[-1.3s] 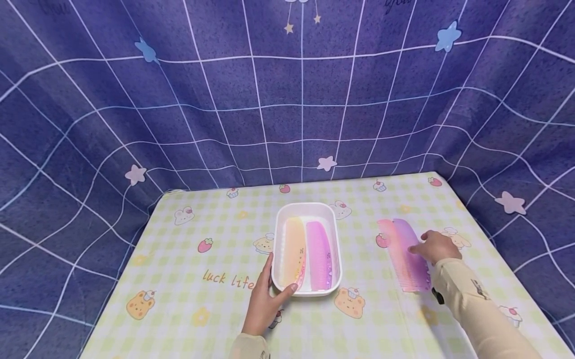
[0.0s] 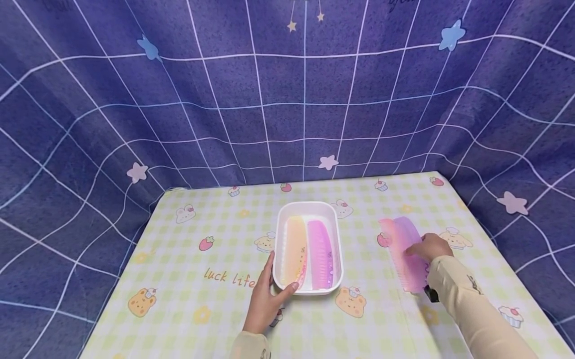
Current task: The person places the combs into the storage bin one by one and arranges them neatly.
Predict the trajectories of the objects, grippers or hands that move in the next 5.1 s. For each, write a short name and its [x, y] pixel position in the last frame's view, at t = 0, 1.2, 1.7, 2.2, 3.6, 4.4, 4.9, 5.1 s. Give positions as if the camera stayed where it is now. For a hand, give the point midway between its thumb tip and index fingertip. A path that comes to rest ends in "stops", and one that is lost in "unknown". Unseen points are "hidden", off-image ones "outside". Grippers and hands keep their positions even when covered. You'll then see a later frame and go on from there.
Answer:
translucent purple comb: [414, 252] [413, 251] [411, 246] [406, 240] [372, 229] [336, 232] [317, 235] [310, 238]
right hand: [409, 251] [408, 247] [407, 239] [400, 233] [364, 221] [331, 221] [311, 224] [304, 228]

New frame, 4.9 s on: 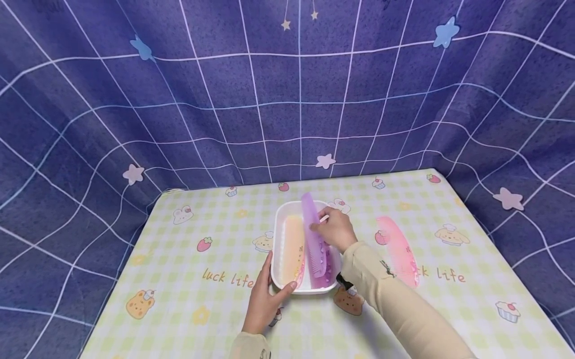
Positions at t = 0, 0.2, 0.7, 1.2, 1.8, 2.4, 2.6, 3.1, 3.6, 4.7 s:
translucent purple comb: [314, 234] [308, 237] [297, 242] [293, 246] stops
right hand: [308, 223] [302, 227] [291, 233] [288, 237] [289, 242] [293, 231] [300, 225] [324, 216] [342, 215] [380, 225]

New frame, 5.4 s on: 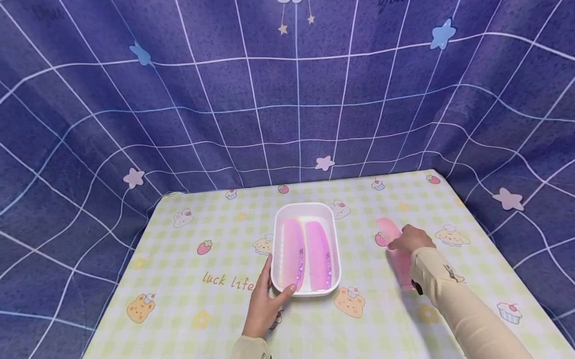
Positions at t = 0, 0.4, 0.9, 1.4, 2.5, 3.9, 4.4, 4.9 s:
translucent pink comb: [400, 254] [400, 254] [394, 253] [393, 253] [392, 253] [371, 238] [353, 236] [336, 238]
right hand: [392, 241] [394, 246] [393, 248] [393, 246] [387, 243] [363, 228] [346, 222] [329, 222]

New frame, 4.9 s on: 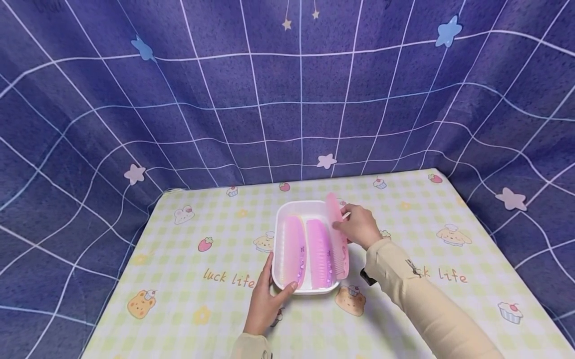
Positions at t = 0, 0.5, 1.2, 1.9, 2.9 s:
translucent pink comb: [339, 236] [321, 244] [316, 249] [316, 253] [321, 252]
right hand: [331, 221] [313, 229] [310, 238] [310, 238] [330, 228]

